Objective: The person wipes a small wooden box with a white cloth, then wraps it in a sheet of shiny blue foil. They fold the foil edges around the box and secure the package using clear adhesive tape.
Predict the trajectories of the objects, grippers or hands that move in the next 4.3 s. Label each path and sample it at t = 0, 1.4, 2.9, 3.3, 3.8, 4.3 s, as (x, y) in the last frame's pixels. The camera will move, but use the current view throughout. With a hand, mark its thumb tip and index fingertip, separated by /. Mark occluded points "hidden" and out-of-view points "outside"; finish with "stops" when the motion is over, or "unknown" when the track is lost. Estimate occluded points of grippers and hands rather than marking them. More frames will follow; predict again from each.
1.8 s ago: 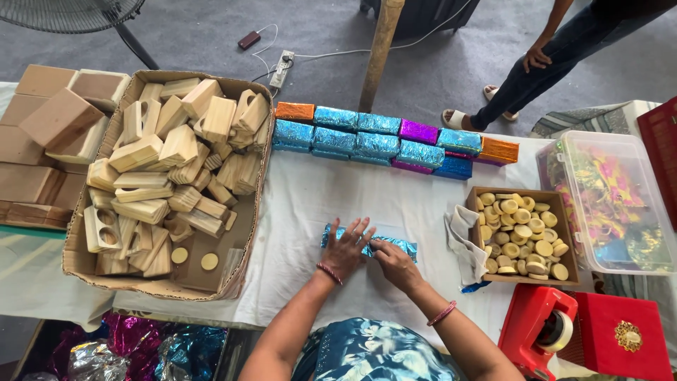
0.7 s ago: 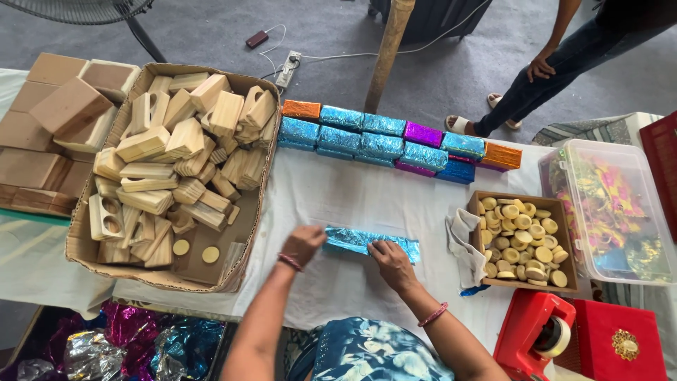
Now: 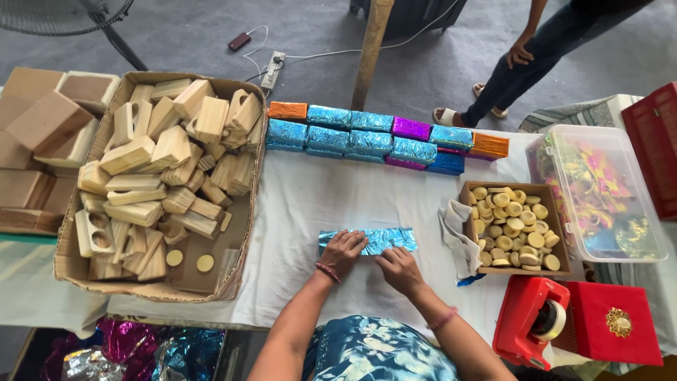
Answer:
small box wrapped in shiny blue foil: (368, 240) (357, 232) (365, 237) (365, 238) (365, 240) (363, 231)
left hand: (358, 248)/(365, 239) (350, 244)/(356, 232) (360, 252)/(367, 241) (367, 247)/(364, 245) (369, 251)/(364, 224) (366, 256)/(346, 240)
right hand: (385, 262)/(381, 260) (514, 367)/(511, 365) (372, 250)/(385, 222) (373, 253)/(390, 226) (385, 274)/(398, 253) (374, 237)/(373, 235)

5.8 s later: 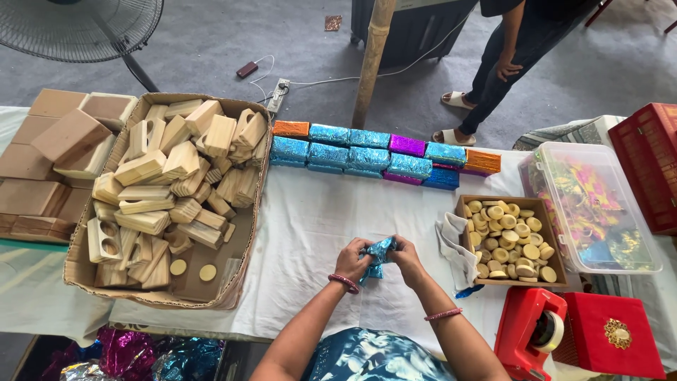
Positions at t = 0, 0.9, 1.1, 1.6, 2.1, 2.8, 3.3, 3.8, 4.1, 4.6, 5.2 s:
left hand: (372, 254)/(375, 245) (374, 254)/(370, 240) (370, 252)/(367, 244) (376, 253)/(374, 237) (376, 253)/(369, 242) (367, 255)/(374, 249) (368, 261)/(376, 255) (368, 265)/(375, 262) (367, 264)/(370, 264) (359, 266)/(373, 260) (368, 260)/(380, 254)
right hand: (384, 253)/(382, 243) (386, 253)/(386, 246) (384, 253)/(383, 245) (397, 244)/(404, 222) (386, 254)/(381, 245) (385, 261)/(378, 248) (389, 264)/(381, 258) (384, 268)/(381, 262) (386, 268)/(379, 258) stops

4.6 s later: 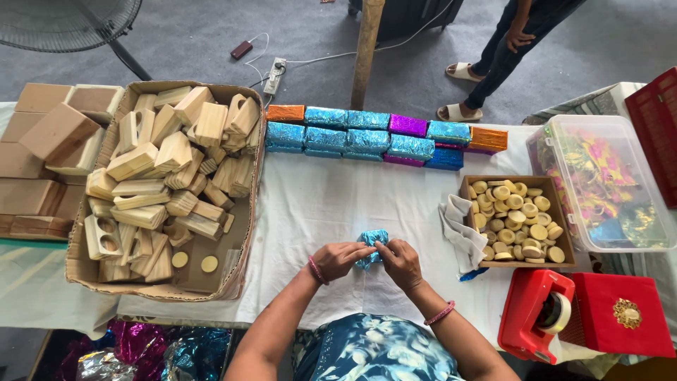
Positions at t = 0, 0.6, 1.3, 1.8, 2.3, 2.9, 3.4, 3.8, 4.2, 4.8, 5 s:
left hand: (358, 254)/(372, 247) (368, 247)/(379, 241) (367, 244)/(373, 242) (367, 247)/(369, 242) (367, 249)/(369, 246) (368, 251)/(367, 252) (375, 247)/(373, 223) (377, 247)/(371, 227) (377, 242)/(373, 223) stops
right hand: (383, 252)/(376, 243) (385, 252)/(379, 243) (390, 246)/(383, 241) (379, 248)/(376, 241) (378, 247)/(376, 242) (376, 247)/(379, 224) (377, 248)/(381, 228) (411, 271)/(414, 245) (561, 339)/(564, 337) (543, 343)/(537, 343) (547, 355)/(542, 354)

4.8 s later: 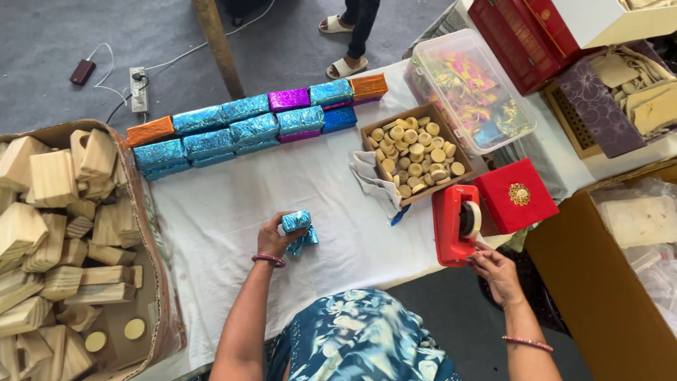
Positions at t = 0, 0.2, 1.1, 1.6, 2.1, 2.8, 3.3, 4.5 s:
left hand: (306, 230)/(296, 213) (304, 229)/(293, 211) (293, 211)/(288, 209) (296, 213)/(287, 212) (299, 216)/(287, 215) (290, 214)/(285, 214) (299, 223)/(278, 212) (305, 237)/(285, 220)
right hand: (477, 255)/(473, 257) (483, 264)/(479, 264) (304, 222)/(302, 206) (291, 210)/(294, 201) (289, 212)/(298, 199) (292, 221)/(308, 220) (322, 237)/(326, 231) (310, 231)/(304, 208)

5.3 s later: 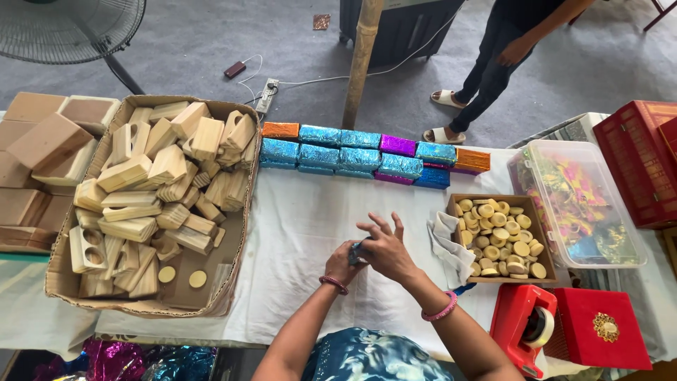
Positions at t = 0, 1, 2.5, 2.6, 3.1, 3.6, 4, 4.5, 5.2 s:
left hand: (370, 262)/(360, 242) (358, 249)/(366, 235) (363, 256)/(367, 248) (362, 256)/(367, 249) (361, 255)/(360, 251) (355, 257)/(360, 255) (362, 254)/(369, 246) (361, 251)/(366, 247) (359, 238)/(359, 230)
right hand: (361, 260)/(365, 250) (369, 249)/(366, 241) (378, 265)/(375, 253) (379, 262)/(374, 253) (374, 256)/(372, 254) (375, 255)/(375, 252) (372, 255)/(373, 252) (372, 252)/(369, 249) (368, 240)/(367, 237)

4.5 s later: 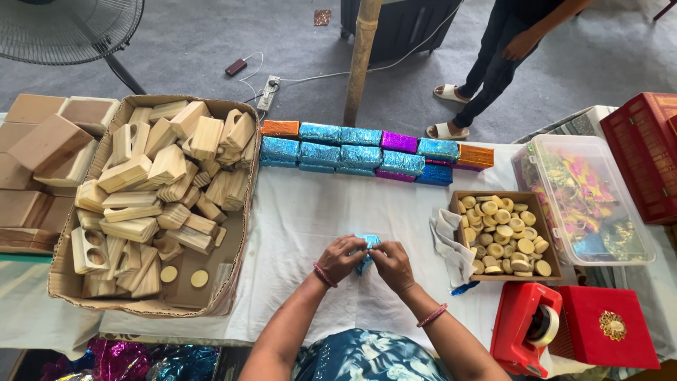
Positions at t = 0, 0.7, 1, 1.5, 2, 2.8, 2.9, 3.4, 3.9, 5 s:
small box wrapped in shiny blue foil: (366, 251) (360, 267) (359, 269) (360, 270) (361, 271) (361, 268) (363, 266) (362, 266) (359, 266) (360, 275)
left hand: (362, 253)/(367, 250) (361, 240)/(361, 232) (359, 241)/(357, 228) (358, 241)/(361, 234) (359, 248)/(365, 236) (360, 247)/(365, 242) (360, 247)/(366, 242) (357, 251)/(368, 239) (353, 251)/(363, 241) (363, 263)/(366, 249)
right hand: (373, 254)/(370, 251) (370, 241)/(369, 238) (365, 240)/(363, 231) (366, 242)/(362, 237) (370, 251)/(364, 239) (541, 342)/(551, 342) (548, 350)/(547, 353) (548, 363)/(542, 361) (498, 377)/(504, 376) (265, 254)/(262, 192)

